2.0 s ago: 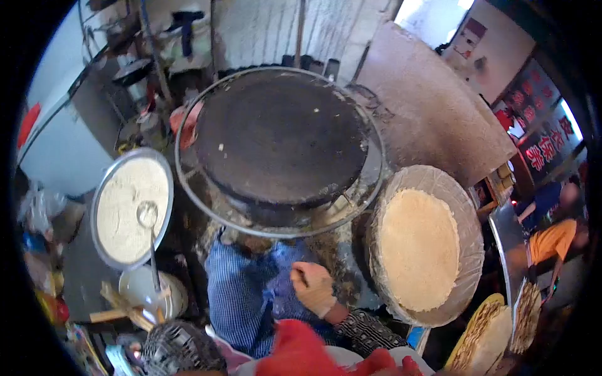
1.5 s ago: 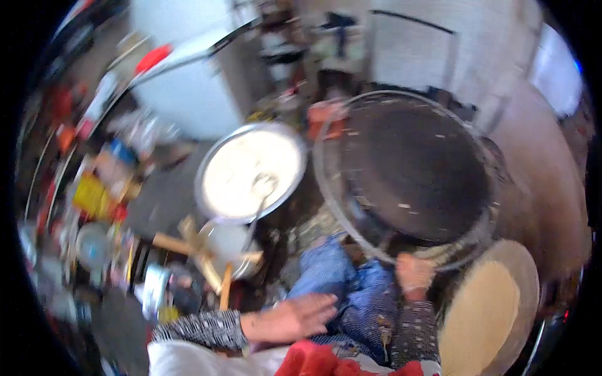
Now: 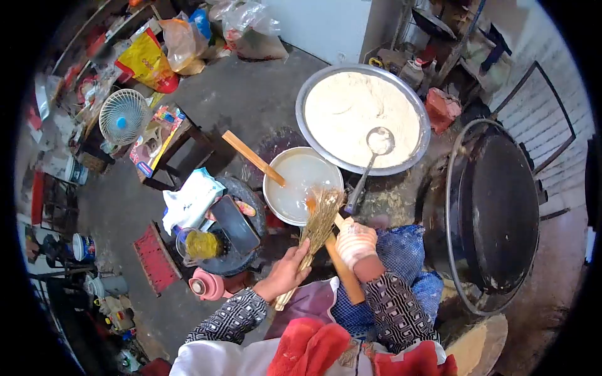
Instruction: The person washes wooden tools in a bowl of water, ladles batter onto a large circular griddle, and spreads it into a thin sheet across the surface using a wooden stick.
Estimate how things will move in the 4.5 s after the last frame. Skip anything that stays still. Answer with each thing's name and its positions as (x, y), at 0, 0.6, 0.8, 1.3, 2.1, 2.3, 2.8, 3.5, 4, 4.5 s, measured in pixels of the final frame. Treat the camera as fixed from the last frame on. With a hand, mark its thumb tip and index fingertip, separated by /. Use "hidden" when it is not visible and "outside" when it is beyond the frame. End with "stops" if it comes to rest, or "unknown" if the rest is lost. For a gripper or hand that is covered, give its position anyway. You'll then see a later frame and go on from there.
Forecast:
long wooden spreading stick: (337, 219) (339, 231) (344, 230) (346, 217) (487, 329) (496, 311) (487, 306) (492, 313) (497, 254) (511, 316)
straw brush: (312, 240) (299, 213) (318, 217) (336, 234) (278, 177) stops
metal ladle with blue handle: (369, 164) (369, 164) (369, 164) (369, 164) (376, 166) (379, 166) (407, 121) (403, 172) (396, 132) (383, 151)
left hand: (306, 268)/(304, 237) (299, 242)/(302, 216) (306, 250)/(310, 224) (318, 280)/(318, 253) (375, 183)/(375, 193) (381, 190)/(383, 193) (400, 146)/(400, 129) (402, 194)/(404, 191) (395, 152)/(396, 154) (382, 171)/(382, 163)
right hand: (343, 235)/(350, 230) (359, 257)/(370, 251) (356, 252)/(366, 248) (369, 253)/(365, 252) (449, 345)/(444, 344) (443, 341)/(444, 337) (436, 341)/(432, 338) (441, 342)/(443, 338) (448, 306)/(446, 304) (474, 327)/(466, 327)

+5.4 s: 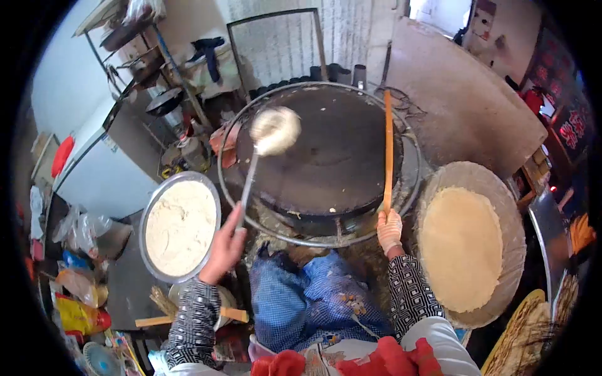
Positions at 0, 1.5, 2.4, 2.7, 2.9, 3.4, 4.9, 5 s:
long wooden spreading stick: (388, 155) (336, 186) (350, 182) (355, 180) (346, 184) (346, 190) (353, 174) (351, 173)
metal ladle with blue handle: (256, 164) (190, 251) (192, 267) stops
left hand: (242, 231)/(238, 204) (203, 269)/(192, 259) (318, 260)/(311, 244) (312, 259)/(305, 243) (307, 256)/(298, 240) (287, 249)/(279, 233) (279, 250)/(273, 235) (275, 249)/(270, 233)
right hand: (380, 213)/(387, 213) (369, 229)/(378, 232) (375, 224)/(382, 225) (377, 221)/(386, 224) (380, 220)/(388, 223) (373, 228)/(380, 228) (380, 212)/(387, 214) (376, 214)/(384, 215)

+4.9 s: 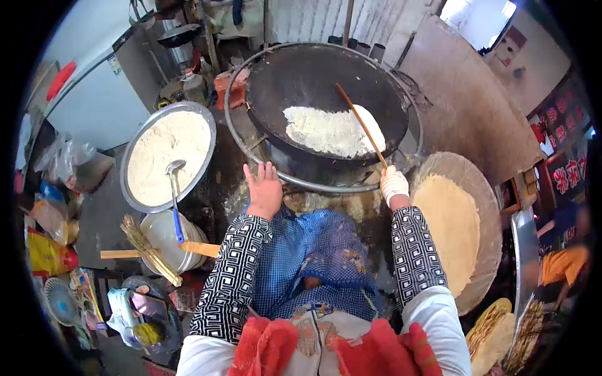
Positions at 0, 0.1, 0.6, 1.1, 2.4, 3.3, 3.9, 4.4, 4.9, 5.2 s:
long wooden spreading stick: (362, 127) (361, 124) (366, 127) (363, 132) (362, 120) (347, 126) (356, 127) (356, 126) (364, 123) (353, 125)
left hand: (275, 184)/(272, 167) (270, 182)/(268, 165) (301, 197)/(296, 178) (281, 186)/(277, 169) (270, 178)/(266, 163) (315, 205)/(311, 187) (290, 191)/(286, 176) (279, 182)/(277, 165) (301, 199)/(297, 181) (289, 192)/(285, 176)

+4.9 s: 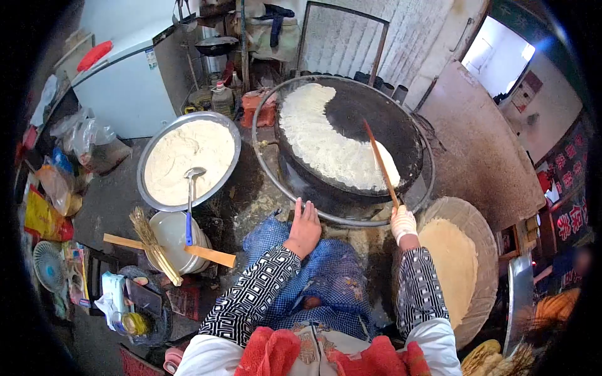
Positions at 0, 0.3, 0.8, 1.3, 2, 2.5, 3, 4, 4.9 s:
long wooden spreading stick: (381, 164) (371, 164) (383, 165) (389, 172) (390, 172) (395, 175) (392, 172) (382, 176) (386, 175)
large round griddle with ring rail: (349, 137) (348, 137) (346, 139) (350, 141) (353, 142) (361, 142) (373, 143) (363, 137) (344, 146)
left hand: (315, 225)/(314, 209) (305, 217)/(303, 203) (290, 204)/(287, 191) (310, 218)/(310, 202) (290, 200)/(288, 189) (293, 204)/(295, 185) (314, 223)/(318, 205) (317, 229)/(321, 211) (293, 209)/(292, 194)

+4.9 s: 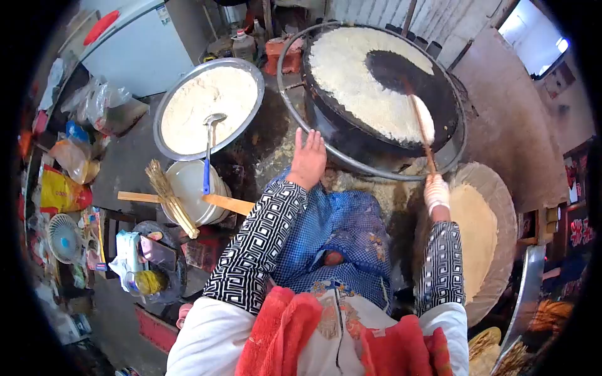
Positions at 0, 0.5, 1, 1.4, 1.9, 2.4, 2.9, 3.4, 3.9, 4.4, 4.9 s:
long wooden spreading stick: (420, 127) (389, 122) (417, 116) (411, 123) (412, 114) (422, 115) (424, 122) (420, 127) (406, 118) (425, 121) (425, 125)
large round griddle with ring rail: (379, 89) (381, 85) (375, 86) (375, 90) (376, 84) (382, 81) (383, 84) (384, 83) (383, 83) (391, 84) (409, 92)
left hand: (320, 154)/(319, 137) (344, 175)/(345, 155) (328, 163)/(329, 144) (316, 149)/(314, 133) (336, 169)/(337, 149) (325, 155)/(324, 138) (310, 141)/(308, 125) (348, 175)/(349, 154) (332, 160)/(333, 143) (317, 144)/(315, 127) (343, 172)/(348, 152)

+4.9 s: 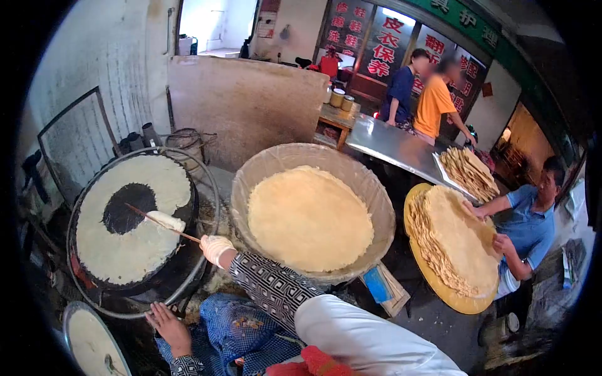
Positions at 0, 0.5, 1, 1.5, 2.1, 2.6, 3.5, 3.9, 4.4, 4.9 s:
long wooden spreading stick: (165, 224) (167, 236) (144, 254) (167, 253) (148, 231) (153, 233) (154, 222) (151, 230) (155, 218) (157, 212)
large round griddle with ring rail: (134, 221) (132, 225) (124, 229) (119, 230) (119, 226) (112, 232) (122, 235) (119, 235) (123, 232) (115, 239)
left hand: (172, 318)/(158, 304) (154, 320)/(146, 312) (159, 319)/(147, 309) (164, 321)/(150, 309) (136, 323)/(126, 314) (161, 316)/(148, 304) (131, 324)/(122, 315) (157, 323)/(145, 311) (130, 326)/(121, 318) (171, 308)/(161, 298)
right hand: (199, 246)/(204, 245) (201, 255)/(204, 257) (194, 264)/(201, 260) (220, 262)/(227, 257) (196, 242)/(201, 237) (198, 241)/(203, 236) (193, 234)/(201, 230) (194, 233)/(202, 231) (198, 230)/(204, 226) (195, 225)/(203, 224)

